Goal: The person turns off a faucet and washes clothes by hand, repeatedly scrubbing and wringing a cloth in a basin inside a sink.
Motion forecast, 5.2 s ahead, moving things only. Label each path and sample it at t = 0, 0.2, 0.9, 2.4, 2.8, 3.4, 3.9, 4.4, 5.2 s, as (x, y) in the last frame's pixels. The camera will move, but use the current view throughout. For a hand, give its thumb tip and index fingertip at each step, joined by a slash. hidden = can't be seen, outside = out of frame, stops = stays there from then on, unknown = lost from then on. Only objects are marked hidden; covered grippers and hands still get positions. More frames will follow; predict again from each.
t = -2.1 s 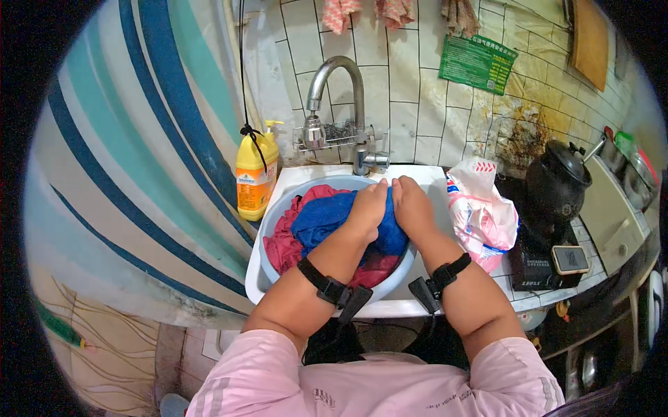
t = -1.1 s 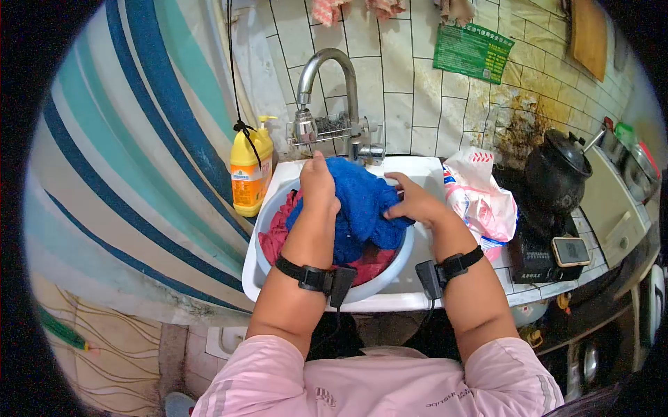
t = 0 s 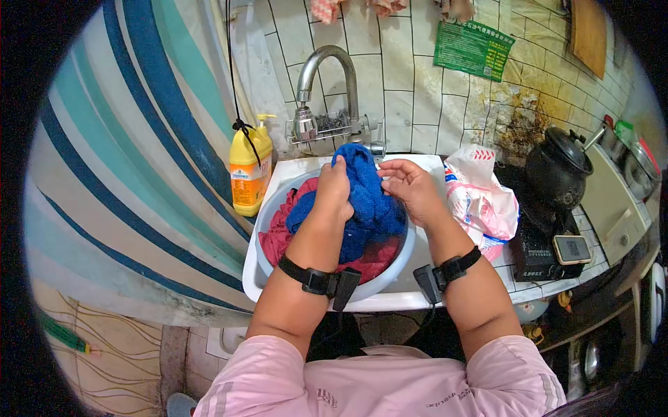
blue towel: (362, 204) (365, 202) (382, 196) (384, 215) (384, 215) (366, 213) (356, 219) (358, 222) (380, 203)
left hand: (340, 152)/(351, 154) (351, 151)/(363, 154) (371, 162)/(378, 165) (378, 163)/(389, 175) (381, 161)/(392, 170) (366, 155)/(370, 159) (355, 175)/(354, 159) (363, 169)/(359, 158) (373, 167)/(376, 169)
right hand: (383, 181)/(380, 163) (377, 186)/(379, 161) (409, 154)/(423, 148) (391, 161)/(401, 169) (390, 163)/(396, 168) (371, 205)/(378, 173) (396, 221)/(379, 216) (391, 260)/(379, 245) (410, 157)/(399, 153)

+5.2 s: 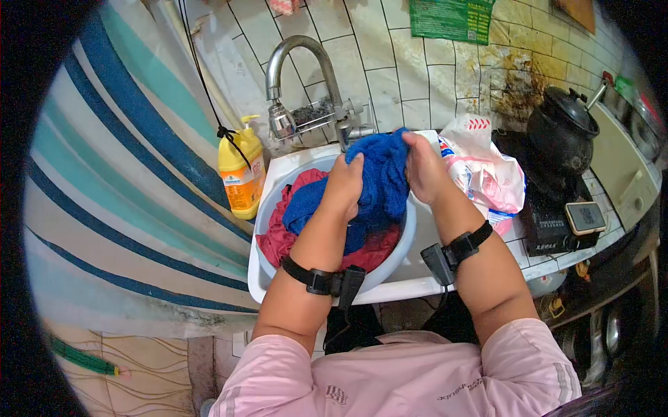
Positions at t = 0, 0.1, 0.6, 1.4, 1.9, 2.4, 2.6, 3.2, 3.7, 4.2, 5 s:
blue towel: (373, 189) (372, 190) (315, 203) (323, 202) (324, 203) (318, 203) (375, 201) (360, 186) (366, 184) (367, 201) (361, 211)
left hand: (362, 152)/(366, 154) (355, 149)/(362, 150) (347, 152)/(364, 154) (364, 152)/(374, 155) (360, 151)/(375, 156) (354, 149)/(373, 154) (355, 149)/(371, 158) (339, 146)/(332, 134) (361, 160)/(352, 146) (376, 150)/(354, 141) (352, 141)/(353, 148)
right hand: (396, 136)/(384, 134) (388, 144)/(385, 137) (349, 175)/(358, 163) (373, 148)/(381, 153) (373, 147)/(382, 153) (361, 152)/(371, 156) (376, 143)/(383, 154) (382, 153)/(384, 144) (401, 144)/(399, 132) (398, 182)/(374, 156) (359, 178)/(361, 161)

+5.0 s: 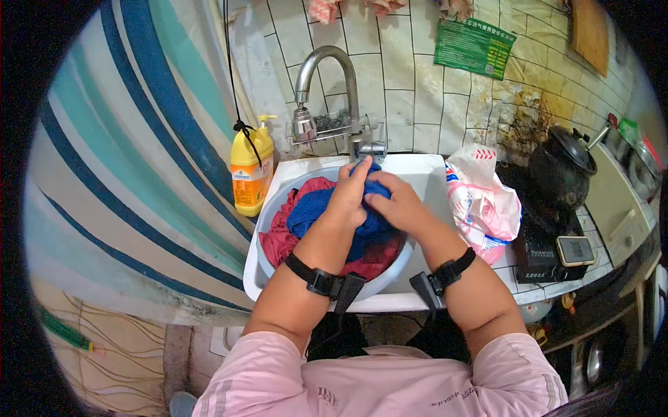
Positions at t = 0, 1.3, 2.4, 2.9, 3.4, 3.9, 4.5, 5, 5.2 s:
blue towel: (366, 223) (323, 212) (326, 209) (327, 209) (366, 207) (376, 214) (361, 205) (325, 210) (323, 211)
left hand: (367, 156)/(366, 162) (363, 163)/(372, 166) (366, 160)/(386, 174) (366, 163)/(388, 171) (332, 145)/(349, 155) (385, 161)/(393, 178) (326, 153)/(322, 147) (359, 160)/(370, 173) (358, 159)/(372, 165)
right hand: (370, 191)/(373, 175) (374, 177)/(383, 182) (372, 178)/(381, 181) (368, 176)/(381, 186) (386, 170)/(386, 179) (396, 161)/(395, 162) (387, 183)/(392, 180) (364, 204)/(365, 173) (367, 181)/(377, 174)

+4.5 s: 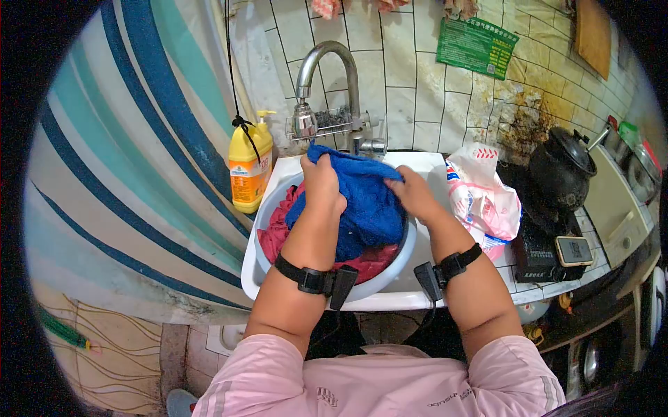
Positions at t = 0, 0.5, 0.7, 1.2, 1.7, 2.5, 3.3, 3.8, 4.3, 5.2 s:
blue towel: (361, 202) (325, 207) (323, 208) (326, 207) (381, 222) (376, 219) (363, 207) (365, 234) (370, 232) (329, 210)
left hand: (326, 149)/(322, 143) (359, 157)/(370, 170) (358, 156)/(372, 162) (360, 160)/(371, 164) (372, 163)/(382, 171) (397, 179)/(396, 184) (338, 157)/(332, 154) (369, 161)/(382, 169) (374, 170)/(383, 175) (372, 169)/(383, 176)
right hand: (388, 180)/(392, 178) (365, 201)/(366, 170) (368, 178)/(378, 171) (375, 186)/(383, 171) (385, 170)/(392, 172) (402, 160)/(393, 166) (392, 176)/(395, 168) (365, 186)/(376, 179) (377, 177)/(385, 175) (380, 170)/(386, 178)

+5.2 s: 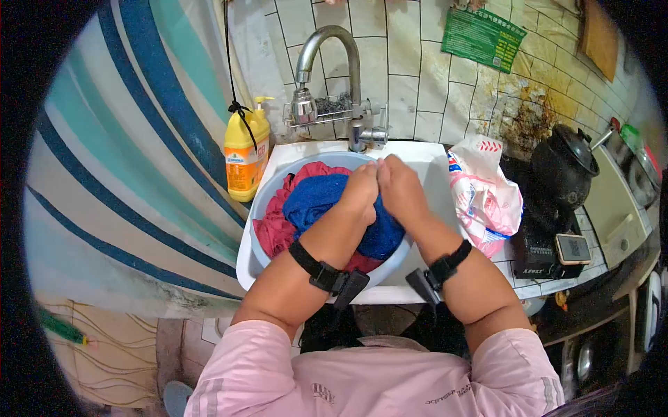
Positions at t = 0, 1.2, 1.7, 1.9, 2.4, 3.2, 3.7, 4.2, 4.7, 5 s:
blue towel: (328, 199) (366, 201) (329, 200) (332, 200) (329, 200) (326, 200) (365, 203) (370, 214) (373, 222) (377, 210)
left hand: (373, 158)/(384, 165) (345, 135)/(350, 142) (372, 154)/(383, 158) (377, 153)/(384, 161) (371, 155)/(378, 160) (368, 156)/(380, 160) (342, 137)/(351, 142) (369, 153)/(374, 152) (371, 156)/(381, 160) (374, 150)/(386, 158)
right hand: (381, 160)/(387, 168) (374, 174)/(376, 177) (377, 155)/(390, 163) (387, 153)/(394, 158) (385, 158)/(393, 164) (373, 162)/(385, 170) (376, 171)/(380, 158) (371, 172)/(378, 162) (378, 164)/(389, 174) (395, 154)/(397, 165)

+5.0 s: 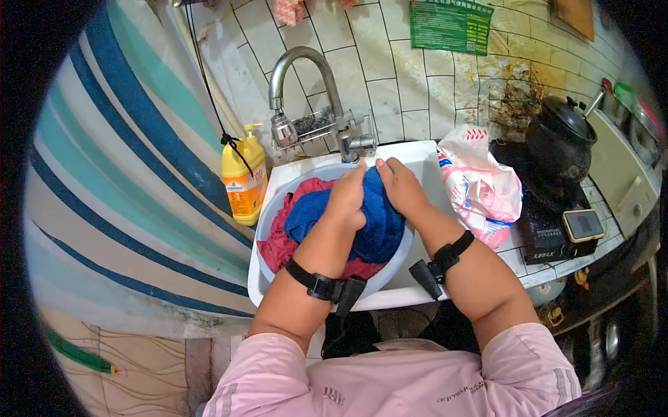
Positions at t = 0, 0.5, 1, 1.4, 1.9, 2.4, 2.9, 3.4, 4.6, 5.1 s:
blue towel: (372, 217) (359, 211) (368, 206) (355, 204) (371, 216) (369, 228) (367, 214) (368, 205) (349, 224) (366, 212)
left hand: (360, 159)/(373, 165) (333, 150)/(327, 156) (365, 170)/(361, 170) (317, 148)/(335, 148) (361, 165)/(366, 168) (356, 169)/(371, 172) (354, 156)/(366, 164) (361, 166)/(352, 167) (349, 171)/(348, 159) (370, 163)/(372, 179)
right hand: (379, 159)/(385, 169) (373, 186)/(372, 168) (405, 142)/(397, 142) (368, 174)/(369, 173) (369, 176)/(380, 162) (362, 183)/(373, 172) (370, 170)/(378, 152) (390, 149)/(390, 152) (382, 253)/(378, 243) (384, 159)/(387, 166)

